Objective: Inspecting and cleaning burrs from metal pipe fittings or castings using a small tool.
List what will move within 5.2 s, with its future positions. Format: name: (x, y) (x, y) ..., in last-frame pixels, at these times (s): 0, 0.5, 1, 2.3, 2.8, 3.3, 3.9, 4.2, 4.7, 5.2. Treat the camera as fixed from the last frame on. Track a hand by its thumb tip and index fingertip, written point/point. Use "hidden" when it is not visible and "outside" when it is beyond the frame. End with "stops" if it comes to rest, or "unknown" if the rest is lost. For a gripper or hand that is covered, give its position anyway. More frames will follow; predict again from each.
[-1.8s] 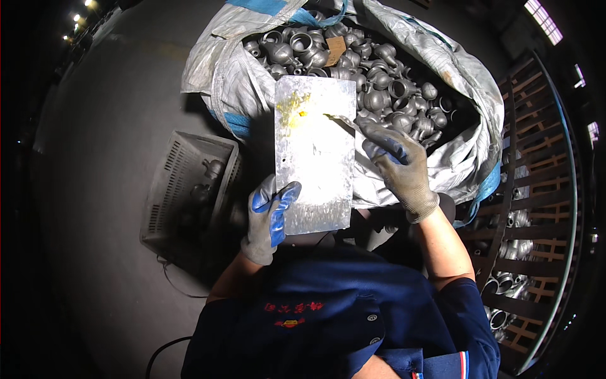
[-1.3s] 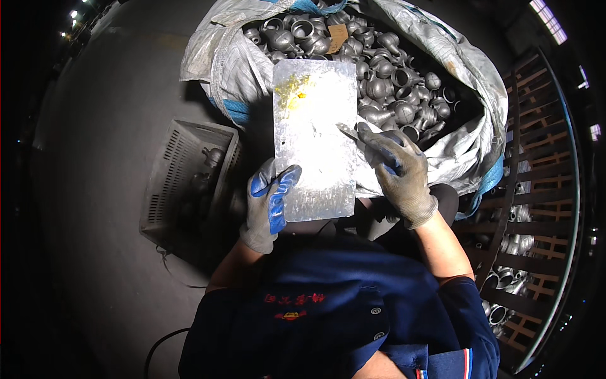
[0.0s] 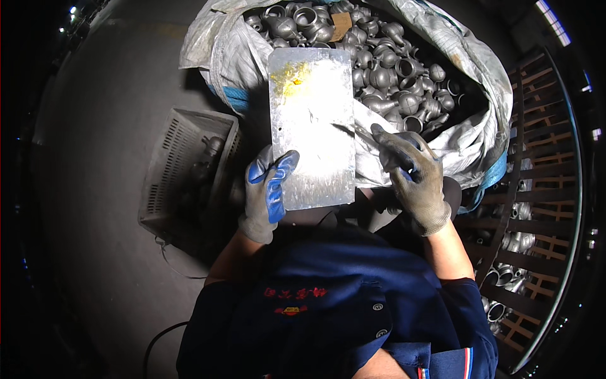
rectangular metal plate with yellow paste: (312, 128) (311, 126) (312, 126) (316, 129) (320, 129) (323, 131) (326, 132) stops
thin metal scraper blade: (355, 134) (345, 161) (347, 153) (355, 155) (355, 162) (354, 168) (360, 165) (361, 163) (358, 164) (363, 159)
left hand: (290, 157)/(297, 142) (291, 155)/(295, 141) (293, 154)/(296, 139) (294, 156)/(298, 139) (299, 156)/(304, 142) (301, 156)/(308, 142) (305, 156)/(311, 142) stops
right hand: (390, 165)/(382, 137) (382, 187)/(370, 164) (380, 180)/(371, 163) (384, 184)/(375, 167) (386, 187)/(376, 168) (387, 187)/(378, 172) (392, 184)/(385, 167) (391, 186)/(382, 171) (393, 183)/(386, 172) (393, 185)/(386, 168)

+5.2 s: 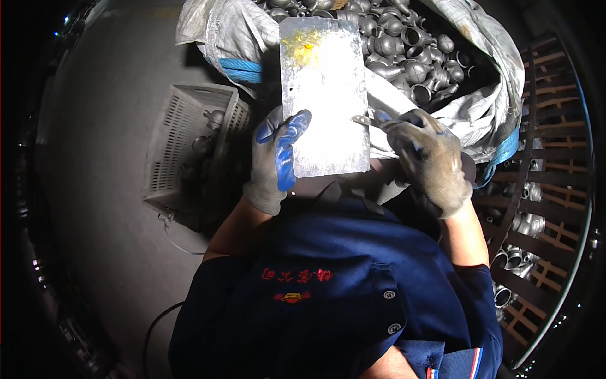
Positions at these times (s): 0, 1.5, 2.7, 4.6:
rectangular metal plate with yellow paste: (324, 96) (326, 98) (323, 100) (309, 91)
thin metal scraper blade: (365, 121) (368, 125) (371, 127) (354, 115)
left hand: (301, 121)/(310, 106) (302, 120)/(312, 106) (297, 120)/(310, 107) (290, 116)/(297, 100)
right hand: (398, 150)/(391, 130) (401, 146)/(392, 131) (399, 149)/(390, 131) (385, 137)/(374, 121)

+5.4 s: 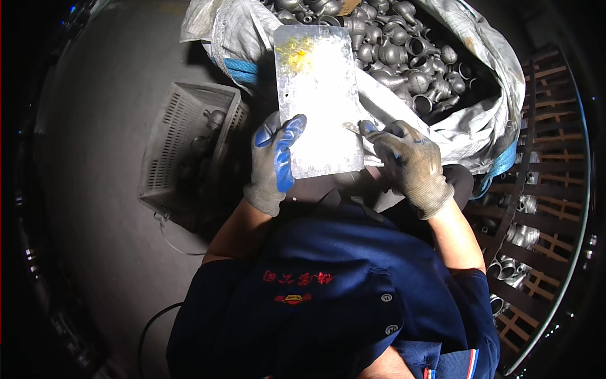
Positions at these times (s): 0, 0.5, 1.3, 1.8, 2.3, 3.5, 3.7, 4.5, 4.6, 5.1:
rectangular metal plate with yellow paste: (318, 100) (312, 98) (314, 98) (313, 97) (309, 99) (222, 103) (224, 96) stops
thin metal scraper blade: (355, 129) (359, 139) (356, 133) (357, 134) (358, 131) (420, 113) (469, 88) (462, 80) (455, 81) (438, 67)
bulbous gray metal casting with tapered spout: hidden hidden hidden hidden hidden hidden hidden (380, 86) (385, 80) (409, 51)
left hand: (299, 122)/(306, 109) (295, 121)/(300, 109) (294, 122)/(299, 111) (293, 123)/(299, 112) (290, 122)/(296, 110) (221, 120)/(213, 120) (214, 104)/(205, 99) (393, 83)/(391, 77) (394, 73)/(392, 70) (391, 27)/(399, 24)
right hand: (387, 149)/(379, 139) (389, 157)/(374, 133) (392, 158)/(379, 133) (387, 156)/(373, 131) (390, 154)/(378, 134) (427, 130)/(415, 118) (462, 110)/(454, 103) (455, 96)/(447, 92) (447, 95)/(441, 94) (431, 78)/(423, 78)

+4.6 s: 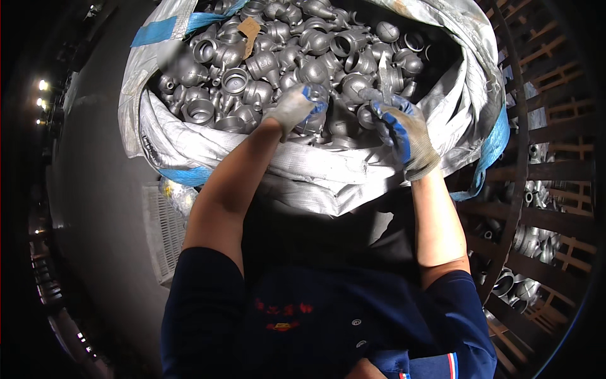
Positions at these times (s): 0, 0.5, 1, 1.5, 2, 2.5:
thin metal scraper blade: (384, 81) (354, 74) (379, 72) (368, 79) (331, 97) (323, 106)
bulbous gray metal casting with tapered spout: (313, 112) (295, 88) (309, 81) (315, 101) (298, 109) (295, 109)
left hand: (320, 99)/(318, 94) (259, 74)/(271, 58) (242, 69)/(266, 54) (270, 88)/(298, 83) (251, 110)/(269, 92) (241, 107)/(267, 89)
right hand: (379, 108)/(372, 107) (348, 96)/(343, 98) (365, 94)/(360, 94) (360, 100)/(354, 102) (349, 128)/(344, 96) (341, 132)/(335, 107)

